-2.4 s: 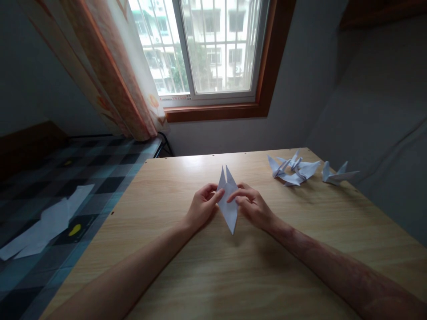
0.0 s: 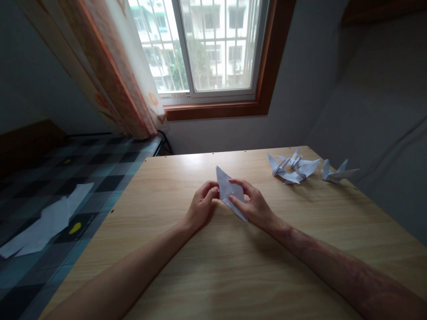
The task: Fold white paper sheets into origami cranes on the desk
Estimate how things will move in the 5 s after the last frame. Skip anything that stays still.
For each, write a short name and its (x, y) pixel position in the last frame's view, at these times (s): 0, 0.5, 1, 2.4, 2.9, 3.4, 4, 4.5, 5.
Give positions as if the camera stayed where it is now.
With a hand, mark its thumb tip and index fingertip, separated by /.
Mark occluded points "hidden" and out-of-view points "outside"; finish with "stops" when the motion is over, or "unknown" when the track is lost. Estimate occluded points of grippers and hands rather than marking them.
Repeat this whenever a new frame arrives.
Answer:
creased white origami paper: (231, 193) (228, 193) (228, 199) (230, 193) (232, 181) (233, 178) (234, 179) (230, 183) (227, 174)
left hand: (222, 189)/(223, 189) (225, 190)/(224, 191) (224, 191)/(223, 194) (221, 201)/(220, 189) (212, 187)/(213, 180) (214, 188)/(211, 188) (211, 186)/(209, 184) (219, 182)/(215, 179) (213, 183)/(212, 179)
right hand: (230, 197)/(228, 182) (234, 197)/(230, 187) (232, 197)/(231, 194) (240, 193)/(241, 195) (245, 186)/(249, 189) (241, 183)/(248, 177) (245, 177)/(251, 172) (233, 189)/(240, 184) (228, 193)/(239, 174)

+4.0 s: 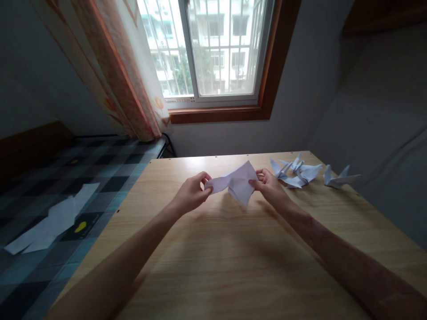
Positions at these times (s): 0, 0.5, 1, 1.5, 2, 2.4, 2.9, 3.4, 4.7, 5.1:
creased white origami paper: (237, 182) (233, 186) (230, 177) (232, 177) (233, 189) (236, 192) (231, 193) (228, 193) (223, 187) (218, 196)
left hand: (214, 189)/(213, 186) (222, 185)/(219, 182) (217, 186)/(215, 181) (221, 187)/(218, 185) (211, 170)/(212, 181) (233, 192)/(228, 196) (225, 189)/(220, 188) (226, 198)/(221, 192) (205, 180)/(201, 182) (201, 187)/(201, 182)
right hand: (248, 180)/(254, 175) (236, 191)/(243, 188) (232, 196)/(243, 177) (241, 186)/(248, 179) (241, 190)/(244, 190) (242, 188)/(246, 191) (240, 188)/(240, 180) (237, 195)/(237, 187) (241, 208)/(243, 209) (241, 211)/(239, 215)

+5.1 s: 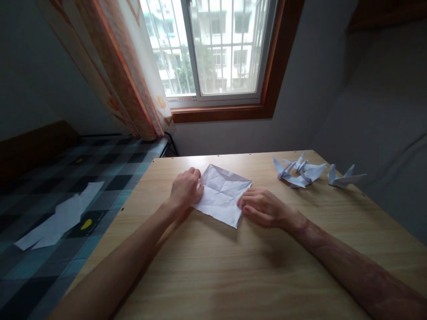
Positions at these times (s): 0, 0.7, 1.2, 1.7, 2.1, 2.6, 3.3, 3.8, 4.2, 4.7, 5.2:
creased white origami paper: (220, 195) (218, 199) (182, 192) (175, 192) (172, 189) stops
white paper crane: (343, 179) (343, 179) (343, 179) (340, 178) (360, 186) (283, 196) (241, 184) (242, 188) (240, 196) (242, 202) (239, 206)
left hand: (203, 185)/(203, 181) (216, 206)/(214, 184) (180, 199)/(178, 182) (173, 200)/(172, 182) (177, 199)/(177, 180) (189, 196)/(192, 178) (237, 191)/(235, 185) (237, 192)/(235, 187) (236, 191)/(237, 193) (241, 198)/(239, 190) (237, 190)/(234, 195)
right hand: (243, 210)/(242, 213) (234, 213)/(231, 188) (321, 191)/(325, 196) (343, 183)/(348, 181) (366, 190)/(368, 192) (292, 196)/(290, 199) (245, 186)/(245, 192) (241, 190)/(242, 187) (241, 193)/(237, 196) (240, 199)/(233, 198) (237, 203)/(233, 203)

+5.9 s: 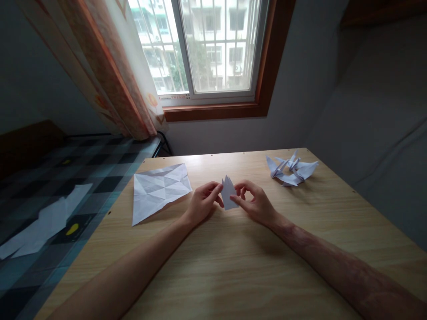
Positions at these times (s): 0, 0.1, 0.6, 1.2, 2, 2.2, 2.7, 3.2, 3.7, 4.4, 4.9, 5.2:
left hand: (226, 186)/(226, 193) (225, 185)/(224, 192) (220, 182)/(218, 191) (226, 193)/(229, 186) (233, 198)/(227, 182) (234, 202)/(233, 196) (233, 199)/(224, 199) (230, 193)/(227, 197) (231, 196)/(228, 193) (230, 195)/(229, 195) (225, 189)/(224, 193) (231, 196)/(227, 188)
right hand: (231, 196)/(235, 193) (232, 196)/(235, 196) (230, 204)/(229, 205) (236, 189)/(236, 190) (233, 195)/(236, 185) (232, 200)/(234, 188) (235, 196)/(231, 192) (231, 198)/(231, 194) (233, 196)/(235, 177) (235, 191)/(235, 194) (237, 189)/(239, 193) (231, 197)/(231, 196)

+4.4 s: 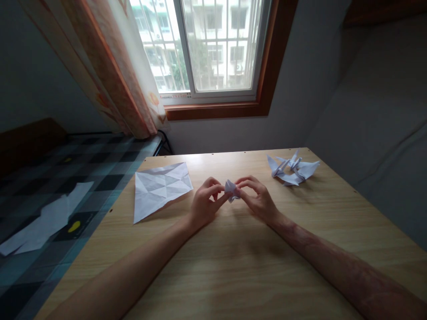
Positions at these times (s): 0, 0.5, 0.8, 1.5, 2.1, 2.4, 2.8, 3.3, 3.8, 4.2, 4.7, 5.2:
left hand: (231, 193)/(230, 194) (226, 188)/(225, 192) (232, 195)/(228, 186) (230, 191)/(230, 190) (233, 197)/(233, 188) (231, 195)/(227, 188) (230, 192)/(224, 185) (230, 190)/(231, 192) (233, 196)/(232, 192) (228, 189)/(227, 188) (229, 189)/(231, 193) (233, 196)/(227, 191)
right hand: (236, 190)/(236, 192) (238, 187)/(240, 192) (233, 196)/(232, 195) (238, 191)/(230, 190) (233, 194)/(237, 196) (235, 191)/(236, 191) (235, 192)/(236, 182) (235, 192)/(236, 182) (235, 193)/(236, 187) (232, 201)/(232, 203) (235, 190)/(240, 182) (232, 197)/(235, 185)

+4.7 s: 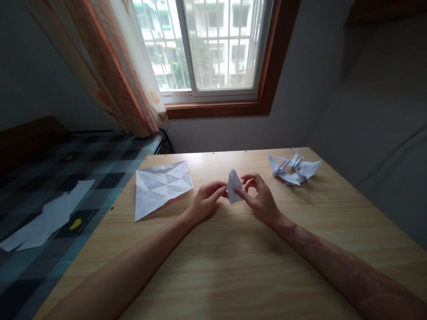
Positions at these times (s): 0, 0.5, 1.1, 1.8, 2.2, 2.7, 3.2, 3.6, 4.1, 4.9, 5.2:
white paper crane: (234, 188) (230, 189) (233, 189) (231, 192) (231, 193) (227, 198) (234, 203) (230, 207) (229, 206) (235, 198) (230, 193)
left hand: (230, 188)/(232, 192) (234, 195)/(228, 190) (230, 191)/(227, 186) (232, 195)/(230, 184) (232, 196)/(231, 188) (225, 182)/(219, 182) (229, 189)/(223, 188) (230, 189)/(229, 193) (227, 185)/(225, 190) (235, 196)/(232, 195) (232, 190)/(230, 192)
right hand: (236, 189)/(241, 181) (233, 196)/(236, 184) (235, 193)/(238, 177) (235, 194)/(235, 182) (235, 194)/(235, 187) (233, 210)/(231, 211) (233, 197)/(231, 186) (234, 194)/(236, 197) (231, 199)/(234, 191) (234, 195)/(235, 194) (234, 196)/(232, 192)

